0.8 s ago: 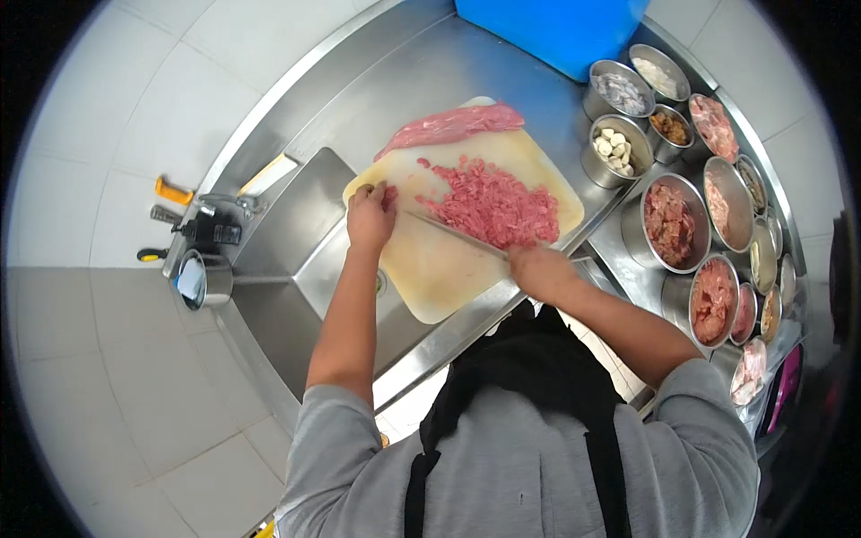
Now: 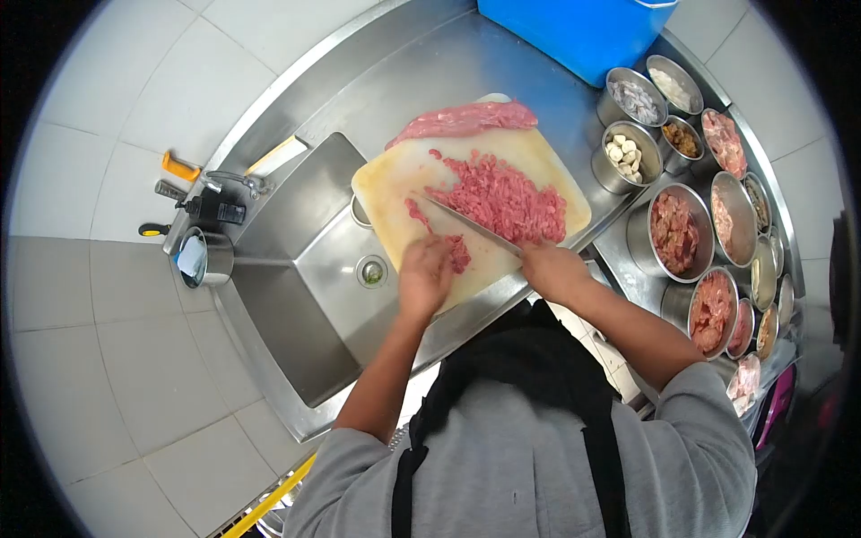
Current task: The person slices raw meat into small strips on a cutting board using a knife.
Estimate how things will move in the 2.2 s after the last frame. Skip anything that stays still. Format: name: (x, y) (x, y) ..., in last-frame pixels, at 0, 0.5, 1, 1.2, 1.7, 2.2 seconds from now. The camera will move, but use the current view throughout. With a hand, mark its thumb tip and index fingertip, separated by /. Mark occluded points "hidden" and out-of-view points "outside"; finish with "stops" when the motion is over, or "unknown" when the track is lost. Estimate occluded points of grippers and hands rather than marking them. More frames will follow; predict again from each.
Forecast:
steel kitchen knife: (480, 229) (480, 231) (489, 239) (484, 253) (474, 253) (468, 248)
left hand: (440, 255)/(446, 240) (433, 237)/(431, 229) (454, 252)/(455, 244) stops
right hand: (530, 259)/(530, 256) (529, 266)/(531, 262) (540, 273)/(540, 269) (537, 284)/(536, 279) (521, 277)/(519, 272) (520, 279)/(517, 271)

